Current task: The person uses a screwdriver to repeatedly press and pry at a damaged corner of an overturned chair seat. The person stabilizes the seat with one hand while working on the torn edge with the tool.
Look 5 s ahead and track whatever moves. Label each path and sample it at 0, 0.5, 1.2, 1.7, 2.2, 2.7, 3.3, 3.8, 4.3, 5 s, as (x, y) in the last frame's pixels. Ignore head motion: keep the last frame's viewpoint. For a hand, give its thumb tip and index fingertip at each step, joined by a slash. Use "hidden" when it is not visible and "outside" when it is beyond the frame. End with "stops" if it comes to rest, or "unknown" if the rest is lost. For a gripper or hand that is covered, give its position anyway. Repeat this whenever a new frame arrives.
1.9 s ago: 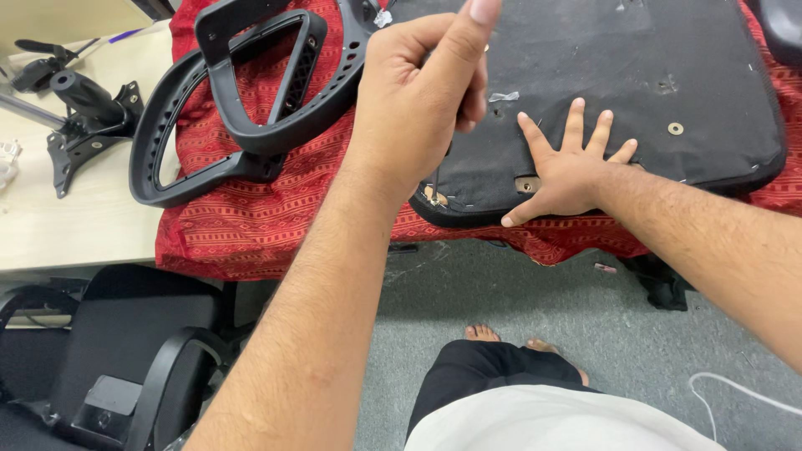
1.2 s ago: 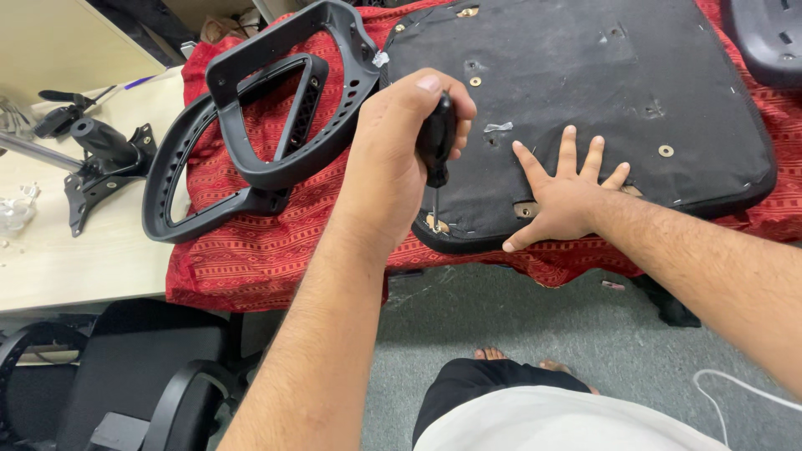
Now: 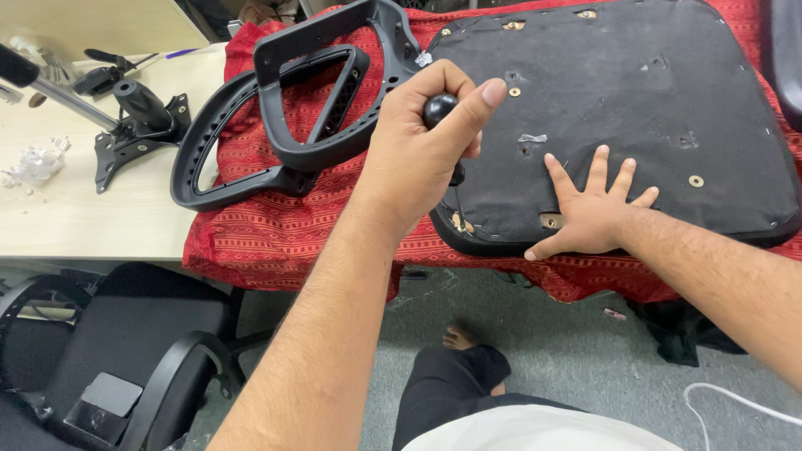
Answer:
black-handled screwdriver: (449, 144) (447, 148) (450, 149) (463, 139) (433, 112) (489, 153) (453, 153) (475, 161) (459, 166) (497, 167)
left hand: (499, 94)/(474, 125) (450, 83)/(467, 128) (462, 92)/(468, 142) (491, 79)/(503, 111) (466, 62)/(473, 119) (508, 69)/(527, 90) (470, 89)/(462, 124) (510, 67)/(495, 157) (476, 86)/(479, 162) (520, 80)/(519, 166)

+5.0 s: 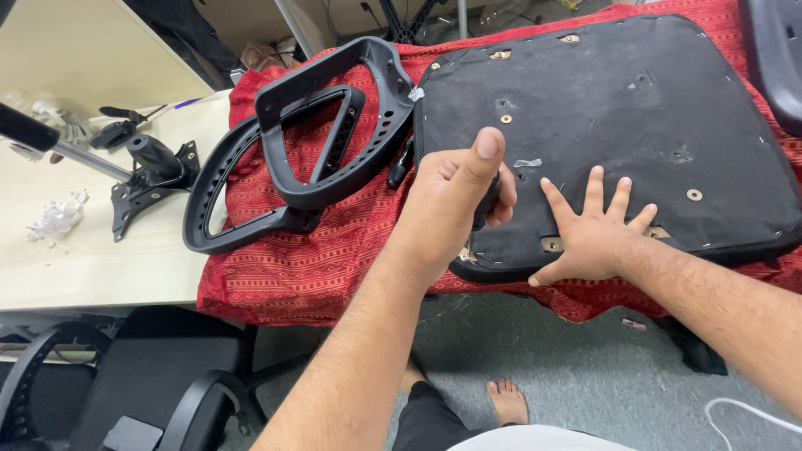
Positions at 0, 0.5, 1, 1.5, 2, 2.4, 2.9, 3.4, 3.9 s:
black-handled screwdriver: (485, 207) (480, 204) (463, 190) (464, 160) (444, 166) (421, 152) (439, 156) stops
left hand: (497, 128)/(507, 202) (488, 125)/(496, 202) (448, 106)/(475, 174) (499, 146)/(491, 172) (462, 232)/(471, 232) (460, 236)/(457, 219) (466, 241)/(469, 235) (472, 241)/(475, 239) (468, 231)/(472, 227)

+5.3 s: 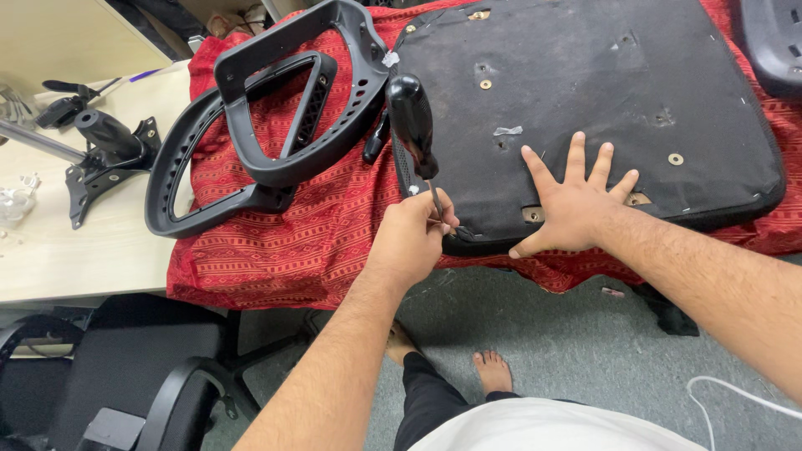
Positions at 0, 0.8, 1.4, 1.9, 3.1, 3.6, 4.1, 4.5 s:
black-handled screwdriver: (417, 140) (427, 144) (395, 151) (401, 146) (410, 152) (366, 234) (356, 100) (372, 106)
left hand: (442, 220)/(448, 219) (448, 228)/(449, 224) (438, 222)/(439, 221) (443, 225)/(442, 224) (445, 227)/(443, 225) (456, 195)/(450, 188) (442, 121)/(422, 110) (420, 113)/(407, 75)

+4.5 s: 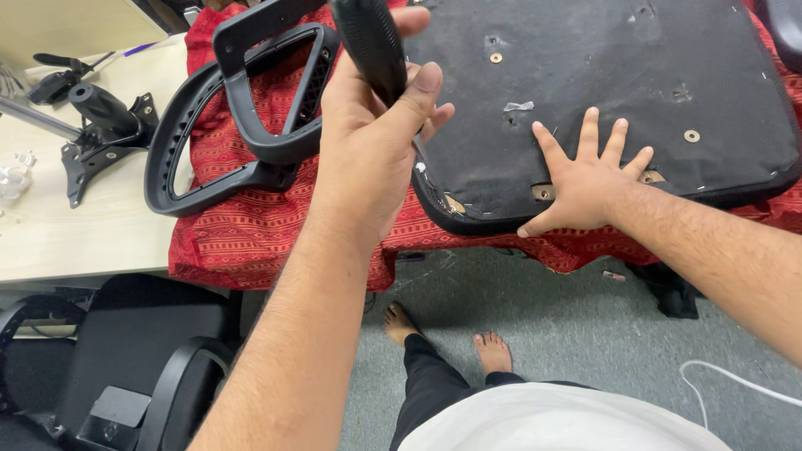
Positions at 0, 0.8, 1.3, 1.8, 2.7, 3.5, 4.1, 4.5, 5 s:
black-handled screwdriver: (382, 69) (399, 121) (403, 110) (415, 100) (428, 124) (415, 125) (422, 122) (409, 126) (429, 120)
left hand: (433, 76)/(420, 35) (462, 96)/(437, 143) (462, 91)/(443, 138) (472, 82)/(448, 130) (405, 61)/(441, 105) (383, 48)/(432, 92) (401, 43)/(438, 77) (381, 56)/(425, 105) (419, 34)/(449, 78)

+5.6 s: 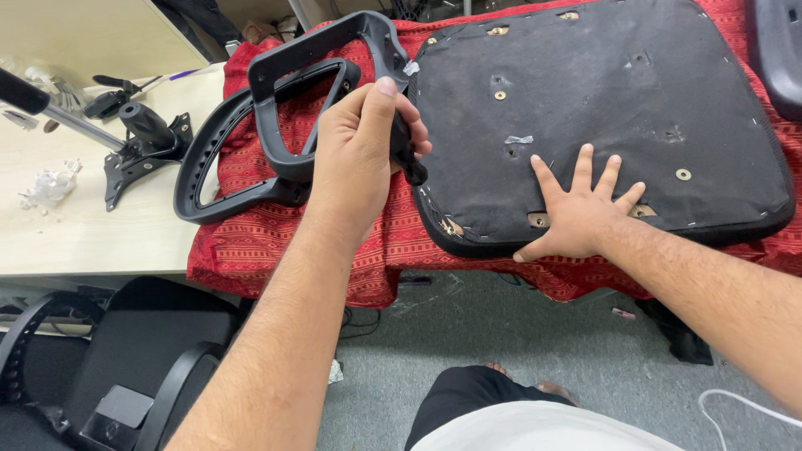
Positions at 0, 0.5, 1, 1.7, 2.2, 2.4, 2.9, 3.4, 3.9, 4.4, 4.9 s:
black-handled screwdriver: (403, 150) (410, 168) (419, 159) (429, 147) (421, 149) (412, 147) (417, 140) (410, 145) (398, 141) (404, 150) (411, 155)
left hand: (385, 82)/(415, 122) (399, 121)/(421, 156) (409, 92)/(442, 131) (414, 74)/(443, 117) (394, 89)/(437, 127) (383, 83)/(417, 119) (378, 83)/(433, 121) (378, 88)/(427, 130) (358, 88)/(408, 121) (367, 82)/(419, 128) (383, 99)/(430, 136)

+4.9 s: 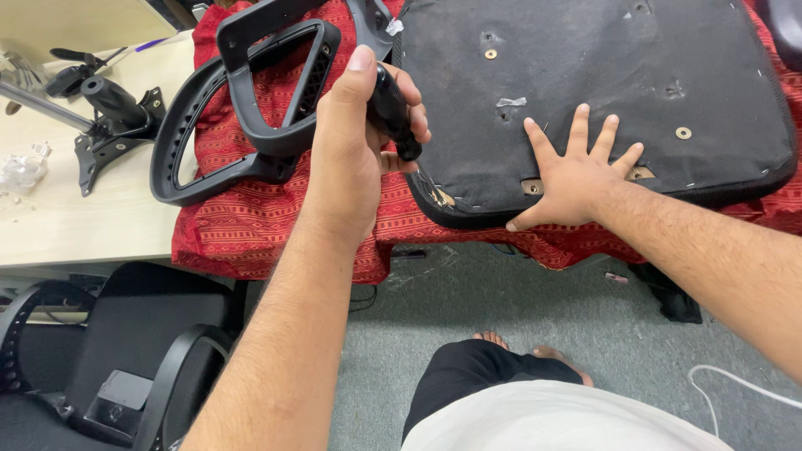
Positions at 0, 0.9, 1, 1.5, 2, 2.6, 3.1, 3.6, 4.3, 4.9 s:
black-handled screwdriver: (393, 120) (405, 121) (405, 118) (406, 122) (415, 118) (435, 119) (409, 128) (369, 83) (411, 117) (419, 117)
left hand: (357, 56)/(413, 99) (368, 46)/(428, 120) (366, 52)/(428, 117) (370, 57)/(426, 118) (389, 39)/(436, 112) (439, 35)/(453, 100) (414, 56)/(407, 103) (390, 8)/(402, 86) (399, 39)/(429, 106) (415, 38)/(440, 105)

